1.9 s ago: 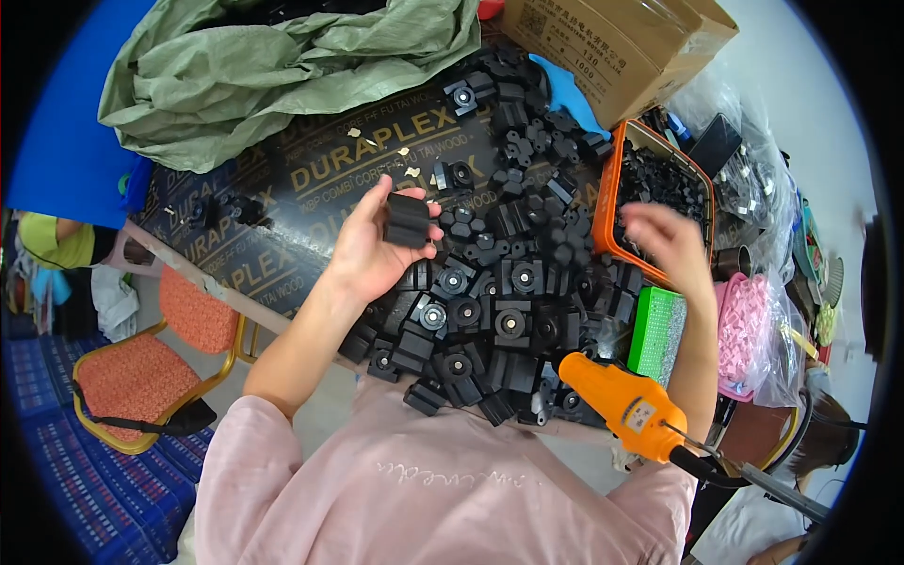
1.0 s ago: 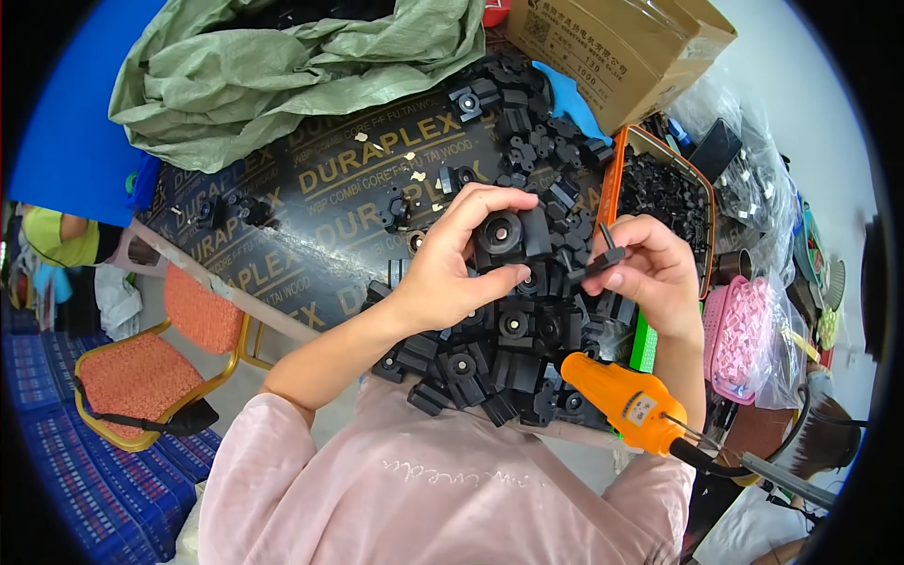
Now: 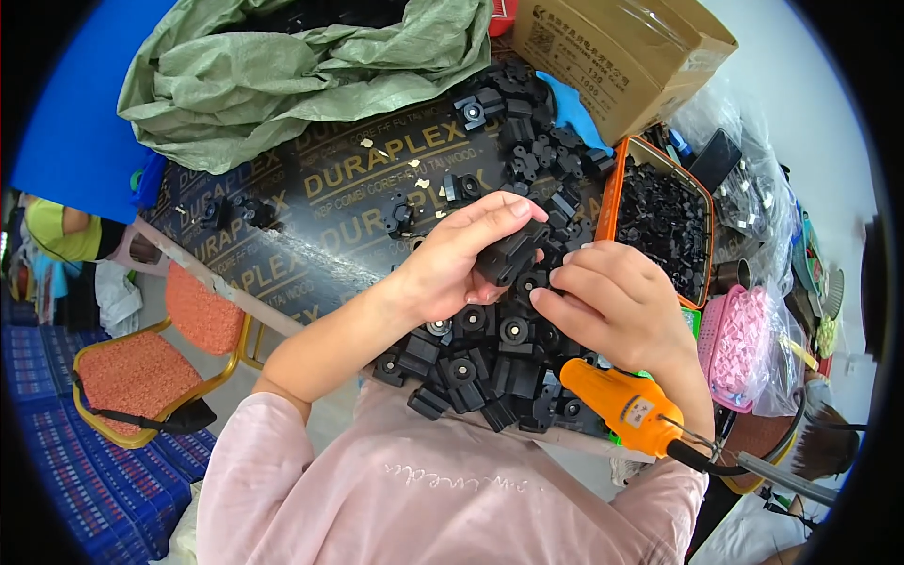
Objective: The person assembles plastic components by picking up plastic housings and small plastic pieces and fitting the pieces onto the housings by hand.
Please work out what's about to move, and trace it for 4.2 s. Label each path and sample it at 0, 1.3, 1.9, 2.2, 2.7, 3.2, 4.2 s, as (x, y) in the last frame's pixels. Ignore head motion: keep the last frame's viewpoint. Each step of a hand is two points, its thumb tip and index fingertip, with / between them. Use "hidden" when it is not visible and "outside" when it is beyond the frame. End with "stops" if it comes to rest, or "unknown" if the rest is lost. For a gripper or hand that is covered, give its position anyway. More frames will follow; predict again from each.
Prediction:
black plastic housing: (511, 251) (574, 291) (574, 291) (574, 291) (574, 291) (574, 291) hidden
black plastic housing: (401, 216) (394, 207) (481, 221) (512, 242) (533, 263) (503, 258) (525, 257)
small black pronged plastic piece: hidden hidden hidden (678, 202) (624, 265) (610, 262) (562, 243)
left hand: (518, 201)/(537, 218) (411, 222)/(384, 184) (478, 255)/(492, 190) (501, 285)/(512, 206) (518, 299)/(543, 231) (513, 299)/(531, 218) (536, 268)/(535, 213)
right hand: (574, 313)/(552, 296) (595, 330)/(590, 275) (634, 213)/(642, 199) (665, 199)/(673, 183) (623, 283)/(626, 230) (602, 283)/(611, 233) (563, 254)/(553, 197)

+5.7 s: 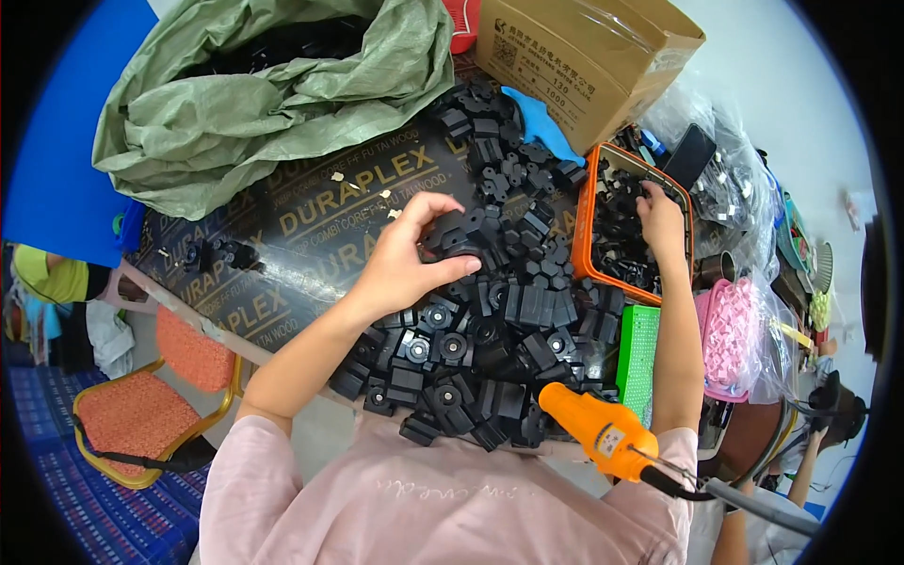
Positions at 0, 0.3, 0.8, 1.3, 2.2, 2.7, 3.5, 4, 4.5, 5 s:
black plastic housing: (463, 236) (480, 273) (498, 302) (491, 258) (475, 271) (487, 293) hidden hidden hidden hidden
small black pronged plastic piece: hidden (631, 232) (583, 255) (558, 239) (531, 249) (519, 285) hidden hidden hidden hidden
black plastic housing: hidden hidden hidden hidden hidden hidden (478, 158) (514, 224) (496, 289) (497, 255)
small black pronged plastic piece: hidden hidden hidden hidden hidden hidden hidden (628, 214) (577, 318) (552, 305)
left hand: (473, 265)/(461, 212) (495, 310)/(493, 248) (520, 343)/(521, 263) (465, 253)/(492, 233) (494, 310)/(466, 237) (502, 331)/(484, 263) (474, 176)/(484, 142) (508, 248)/(514, 189) (505, 311)/(511, 255) (517, 277)/(491, 226)
right hand: (638, 199)/(640, 188) (630, 224)/(628, 200) (587, 270)/(580, 250) (555, 259)/(554, 248) (536, 273)/(533, 232) (520, 296)/(517, 264) (603, 232)/(609, 220) (614, 234)/(612, 217) (569, 339)/(568, 311) (549, 329)/(539, 309)

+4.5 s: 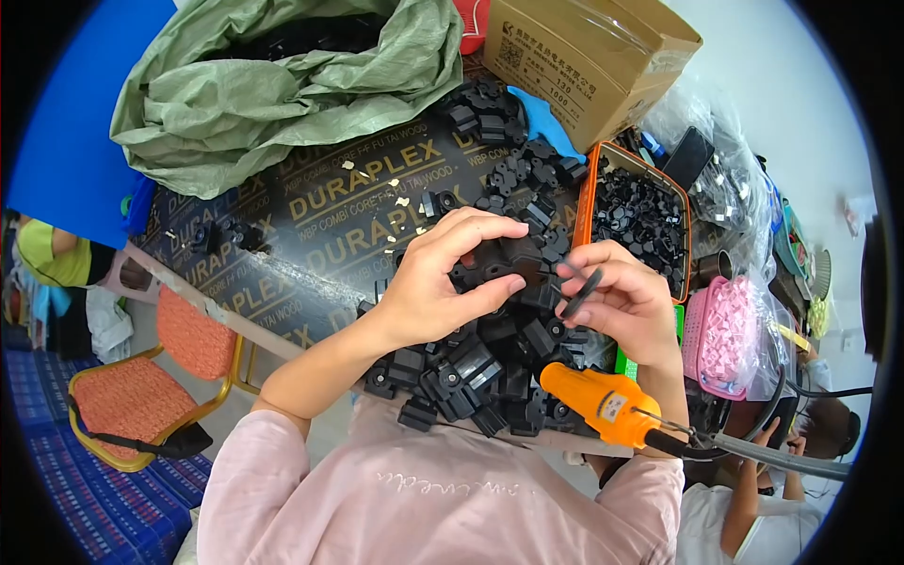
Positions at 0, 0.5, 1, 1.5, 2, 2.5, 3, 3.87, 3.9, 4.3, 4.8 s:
black plastic housing: (503, 263) (504, 230) (527, 261) (529, 259) (526, 289) (506, 330) hidden hidden hidden hidden hidden
small black pronged plastic piece: (581, 292) (557, 279) (572, 306) (555, 287) (554, 284) hidden hidden hidden hidden hidden hidden
black plastic housing: hidden hidden hidden hidden hidden hidden (522, 164) (540, 266) (541, 269) (536, 297) (528, 333)
small black pronged plastic piece: hidden hidden hidden hidden hidden hidden (603, 215) (626, 255) (614, 255) (578, 249) (554, 300)
black plastic housing: hidden hidden hidden hidden hidden hidden hidden (498, 278) (499, 280) (486, 299) (476, 310)
left hand: (511, 286)/(518, 230) (523, 254)/(500, 202) (526, 297)/(539, 228) (516, 306)/(535, 224) (527, 316)/(538, 248) (513, 367)/(542, 274) (520, 192)/(512, 149) (520, 298)/(540, 218) (520, 299)/(542, 220) (490, 326)/(528, 262) (485, 357)/(526, 310)
right hand: (573, 314)/(572, 285) (553, 301)/(544, 283) (569, 338)/(555, 313) (550, 311)/(541, 292) (539, 327)/(547, 231) (603, 248)/(596, 218) (596, 223)/(604, 210) (616, 276)/(612, 237) (608, 274)/(604, 236) (592, 264)/(569, 224) (572, 298)/(539, 276)

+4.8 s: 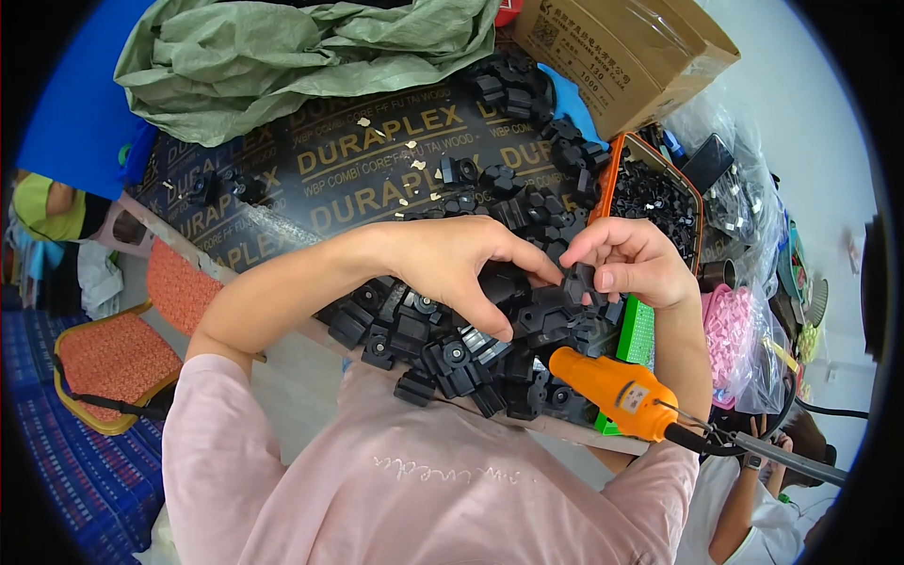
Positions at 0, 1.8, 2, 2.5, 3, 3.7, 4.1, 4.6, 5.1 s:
black plastic housing: (544, 314) (541, 292) (573, 287) (581, 255) (548, 278) stops
small black pronged plastic piece: (579, 282) (563, 286) (586, 283) (608, 258) hidden hidden hidden hidden hidden
black plastic housing: (497, 284) hidden hidden (524, 262) (465, 202) (498, 235) (499, 245) (507, 246) (514, 221)
small black pronged plastic piece: hidden hidden hidden hidden hidden hidden (645, 210) (653, 197) (612, 206)
left hand: (502, 334)/(547, 290) (491, 308)/(538, 276) (518, 295)/(575, 255) (547, 289)/(554, 223) (486, 215)/(482, 173) (513, 292)/(511, 198) (507, 291)/(527, 200) (506, 280)/(530, 203) (523, 249)/(520, 179)
right hand: (599, 283)/(566, 256) (556, 306)/(566, 252) (562, 312)/(564, 220) (565, 296)/(592, 222) (573, 319)/(565, 269) (625, 216)/(626, 203) (641, 219)/(644, 205) (647, 207)/(657, 187) (598, 226)/(582, 197)

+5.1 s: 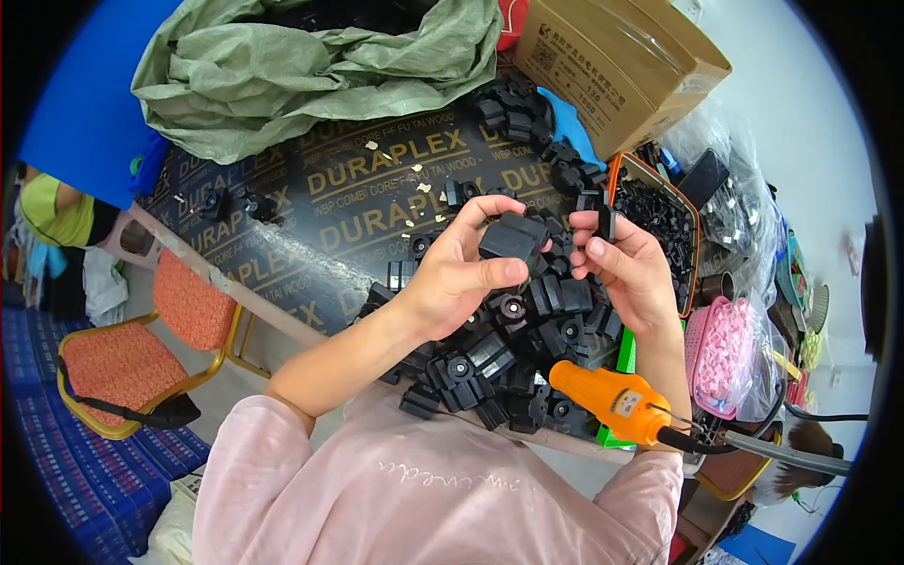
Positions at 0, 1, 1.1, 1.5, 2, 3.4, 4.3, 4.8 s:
black plastic housing: (513, 242) (514, 238) (514, 238) (516, 236) (529, 284) hidden hidden hidden
small black pronged plastic piece: (605, 225) (560, 234) (560, 234) (547, 236) hidden hidden hidden hidden
left hand: (521, 267)/(518, 201) (539, 272)/(511, 206) (539, 269)/(513, 208) (544, 267)/(519, 204) (542, 309)/(554, 261) (508, 79)/(473, 49) (490, 167)/(484, 125) (502, 132)/(491, 104)
right hand: (592, 244)/(577, 217) (558, 270)/(557, 242) (561, 264)/(556, 238) (548, 276)/(557, 228) (584, 275)/(589, 242) (606, 245)/(608, 233) (642, 232)/(646, 215) (654, 238)/(648, 212)

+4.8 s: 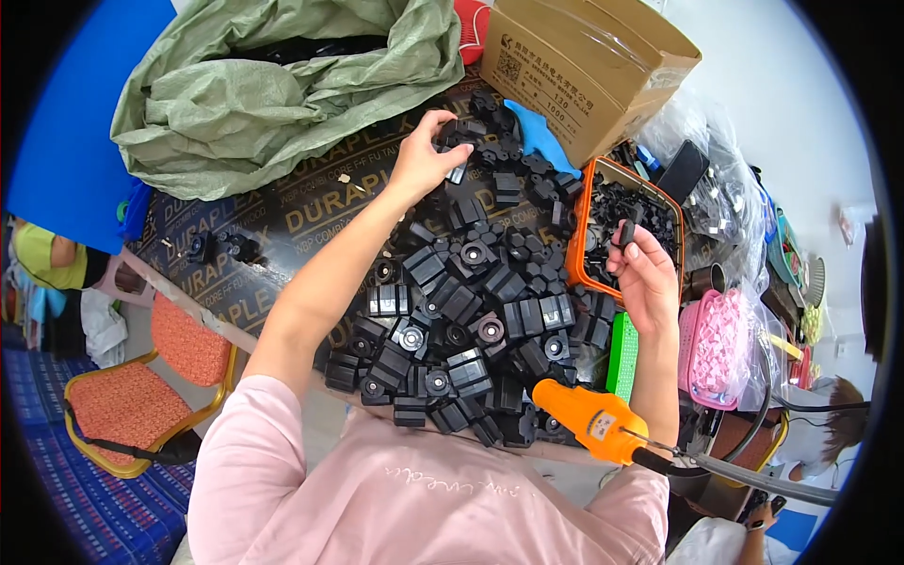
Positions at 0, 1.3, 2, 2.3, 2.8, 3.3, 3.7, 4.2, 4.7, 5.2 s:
black plastic housing: (455, 137) (524, 272) (517, 275) (526, 289) (531, 299) (549, 311) (568, 304) hidden hidden hidden
small black pronged plastic piece: (624, 236) (583, 309) (554, 310) (553, 317) (559, 315) (573, 300) hidden hidden hidden hidden
black plastic housing: hidden (469, 319) (464, 319) (473, 329) (480, 338) (486, 348) (386, 319) (418, 475) (433, 488) hidden
black plastic housing: hidden hidden hidden hidden hidden hidden (382, 260) (440, 438) (478, 452) (513, 283)
small black pronged plastic piece: hidden hidden hidden hidden hidden hidden hidden hidden (661, 243) (620, 285)
left hand: (471, 152)/(457, 125) (491, 250)/(522, 285) (493, 261)/(511, 284) (505, 276)/(516, 289) (513, 291)/(525, 286) (517, 298)/(530, 298) (368, 220)/(409, 236) (447, 379)/(465, 391) (456, 491)/(499, 421) (514, 322)/(516, 249)
right hand: (632, 246)/(624, 219) (584, 320)/(576, 307) (577, 336)/(551, 319) (582, 340)/(559, 322) (581, 343)/(568, 326) (546, 358)/(548, 263) (564, 328)/(568, 272) (629, 259)/(629, 251) (659, 239)/(656, 237) (630, 296)/(641, 270)

